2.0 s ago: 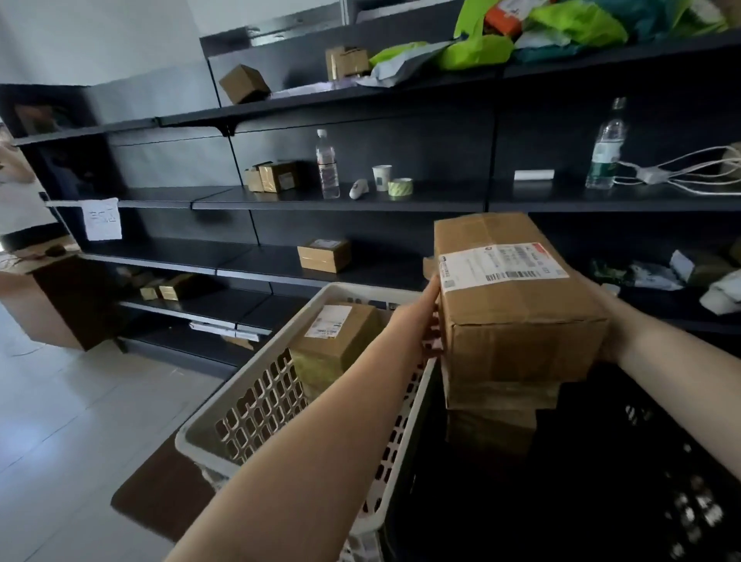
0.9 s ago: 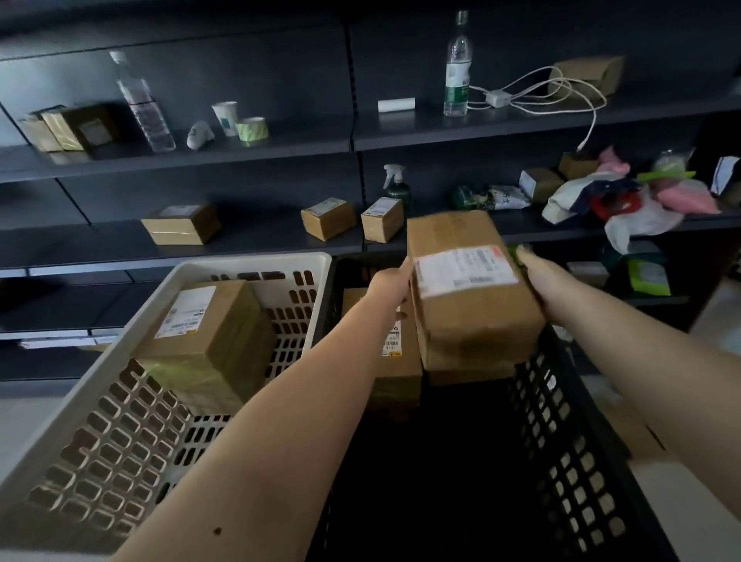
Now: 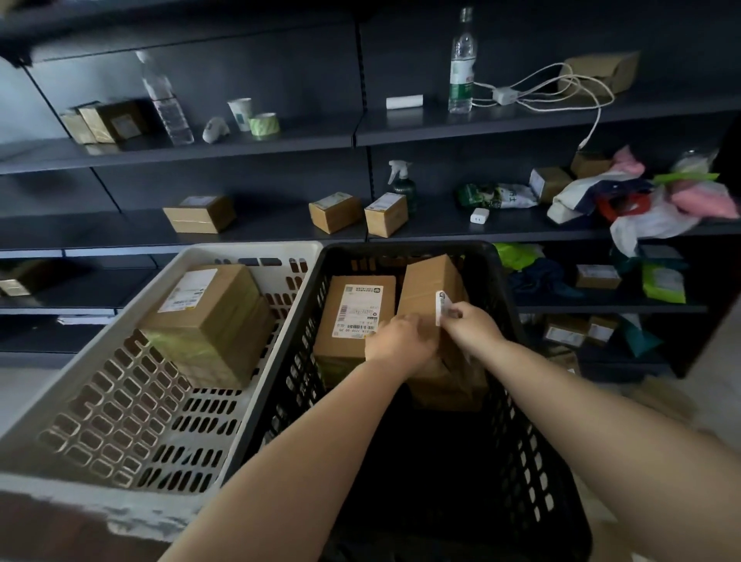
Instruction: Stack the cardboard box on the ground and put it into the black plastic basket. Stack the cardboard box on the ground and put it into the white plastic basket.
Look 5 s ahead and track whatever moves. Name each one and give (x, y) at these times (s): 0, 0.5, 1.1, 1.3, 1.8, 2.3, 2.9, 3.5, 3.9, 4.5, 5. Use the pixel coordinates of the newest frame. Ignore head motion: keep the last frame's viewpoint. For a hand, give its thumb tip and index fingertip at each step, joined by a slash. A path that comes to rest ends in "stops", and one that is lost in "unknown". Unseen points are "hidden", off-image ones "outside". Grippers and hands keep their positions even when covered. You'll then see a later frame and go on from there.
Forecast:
long taped cardboard box with red-cornered label: (435, 313) (459, 323) (459, 323) (459, 323) (459, 323) hidden hidden hidden hidden hidden hidden
small cardboard box marked 1-A: (639, 443) (639, 443) (639, 443) (639, 443) (639, 443) (639, 443) (639, 443) (640, 447) (646, 473) (642, 472) (651, 471)
left hand: (430, 336)/(420, 317) (491, 369)/(486, 335) (718, 482)/(696, 416) outside outside (712, 364)/(693, 348) (632, 444)/(618, 432) (632, 476)/(628, 465) (626, 480)/(621, 469) (633, 473)/(617, 465) (636, 476)/(636, 469)
right hand: (439, 311)/(443, 307) (512, 382)/(522, 356) outside outside outside outside (670, 447)/(668, 445) (637, 476)/(633, 456) (629, 486)/(636, 471) (649, 484)/(649, 470) (636, 482)/(662, 470)

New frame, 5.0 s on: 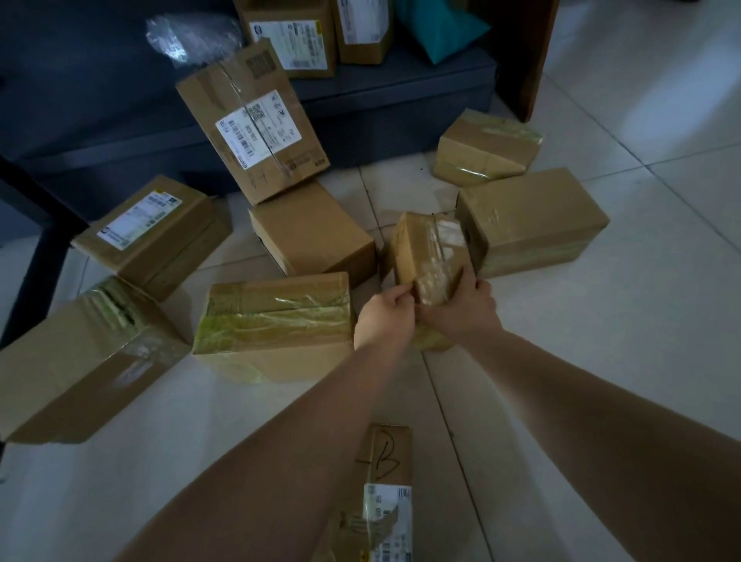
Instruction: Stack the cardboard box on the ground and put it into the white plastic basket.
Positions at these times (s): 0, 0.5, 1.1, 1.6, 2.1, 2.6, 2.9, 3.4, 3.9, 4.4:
small cardboard box marked 1-A: (431, 269) (425, 287) (426, 279) (423, 276) (421, 285) stops
tan cardboard box with yellow-cornered label: (530, 220) (530, 220) (533, 213) (562, 275) (572, 297) (523, 271) (524, 272) (523, 278) (516, 278) (524, 293)
left hand: (400, 289)/(408, 276) (414, 321)/(390, 310) (444, 291)/(436, 256) (470, 274)/(460, 246) (524, 308)/(509, 288) (524, 300)/(532, 274) (496, 285)/(496, 272) (504, 312)/(495, 276) (452, 295)/(480, 279) (377, 349)/(377, 345)
right hand: (404, 304)/(466, 263) (451, 309)/(453, 293) (471, 254)/(485, 209) (470, 273)/(479, 239) (544, 299)/(619, 283) (530, 271)/(520, 286) (505, 281)/(559, 251) (538, 292)/(565, 266) (554, 296)/(565, 278) (384, 336)/(399, 327)

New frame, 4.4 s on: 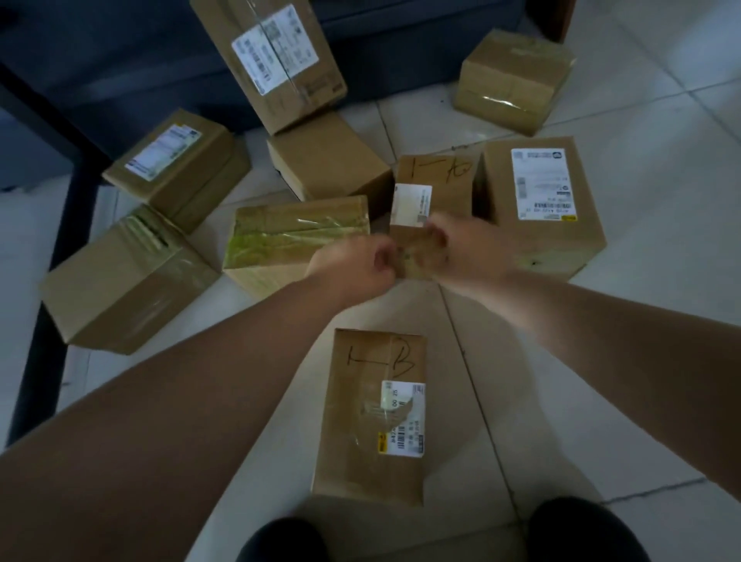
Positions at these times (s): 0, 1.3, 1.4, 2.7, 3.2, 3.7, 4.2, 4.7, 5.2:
cardboard box marked 1-B with torn label: (373, 415) (468, 129) (465, 91) hidden hidden hidden hidden hidden hidden
left hand: (395, 262)/(394, 260) (432, 93)/(418, 99) (415, 75)/(399, 81) unknown
right hand: (402, 246)/(416, 241) (500, 73)/(494, 105) (508, 49)/(499, 72) unknown

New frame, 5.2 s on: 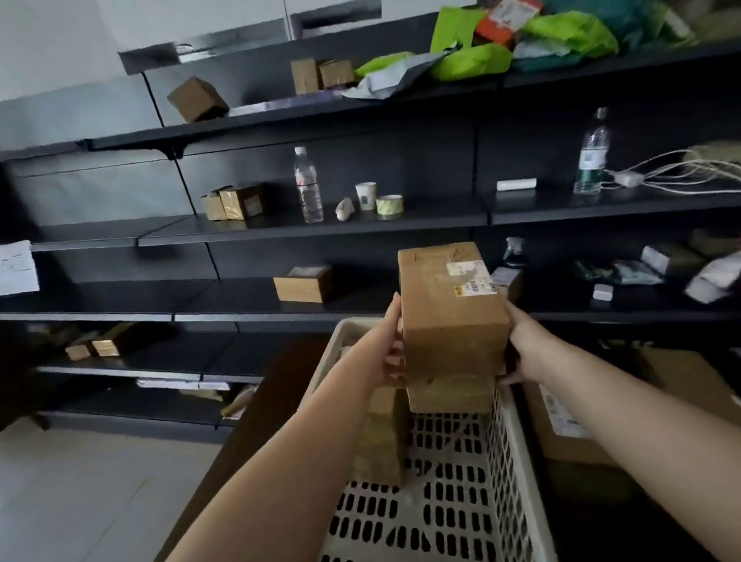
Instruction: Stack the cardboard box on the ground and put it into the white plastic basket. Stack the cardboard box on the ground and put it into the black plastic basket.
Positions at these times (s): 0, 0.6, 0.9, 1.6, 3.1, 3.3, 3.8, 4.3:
cardboard box marked 1-B with torn label: (452, 307) (451, 412) (457, 432) (457, 432) hidden hidden hidden hidden
left hand: (402, 295)/(412, 345) (415, 370)/(422, 355) (475, 371)/(479, 356) outside outside outside outside (667, 534)/(652, 521)
right hand: (482, 289)/(478, 324) (452, 377)/(451, 380) (513, 392)/(519, 372) outside outside outside outside (684, 547)/(674, 536)

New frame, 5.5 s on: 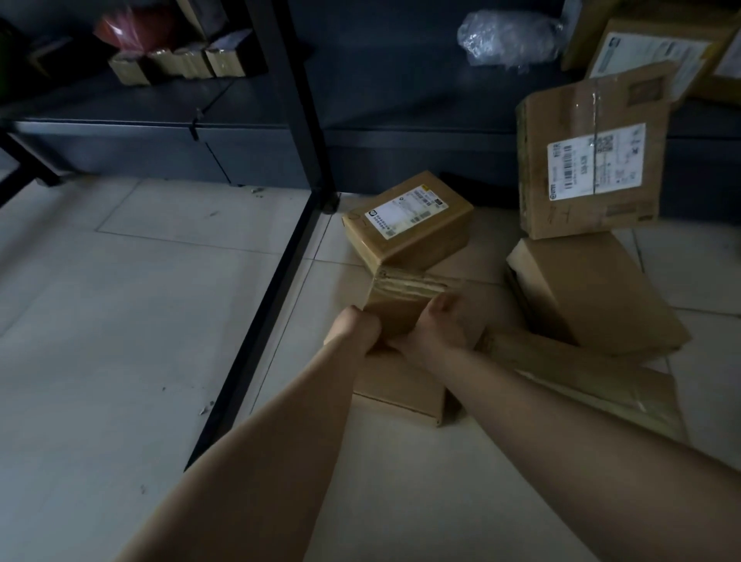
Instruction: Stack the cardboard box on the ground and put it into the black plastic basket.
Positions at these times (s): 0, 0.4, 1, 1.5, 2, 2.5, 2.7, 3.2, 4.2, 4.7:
cardboard box marked 1-2 with white label: (405, 348) (382, 318) (358, 307) (344, 305) (359, 301) (395, 337) (405, 339) (408, 367) stops
brown cardboard box with yellow-marked label: (409, 222) (409, 222) (409, 222) (409, 222) (409, 222) (409, 222) (409, 222) (424, 212) (391, 196) (393, 301)
left hand: (371, 321)/(368, 326) (363, 277)/(378, 270) (316, 286)/(334, 295) (313, 321)/(311, 320) (291, 309)/(303, 299) (350, 332)/(353, 322) (359, 287)/(353, 284) (375, 230)/(365, 213) (351, 204)/(342, 180) (336, 299)/(349, 320)
right hand: (384, 333)/(447, 289) (365, 285)/(388, 300) (325, 328)/(376, 268) (346, 312)/(360, 289) (373, 295)/(370, 292) (407, 333)/(441, 300) (392, 287)/(431, 249) (385, 241)/(399, 216) (399, 205)/(422, 192) (457, 259)/(451, 281)

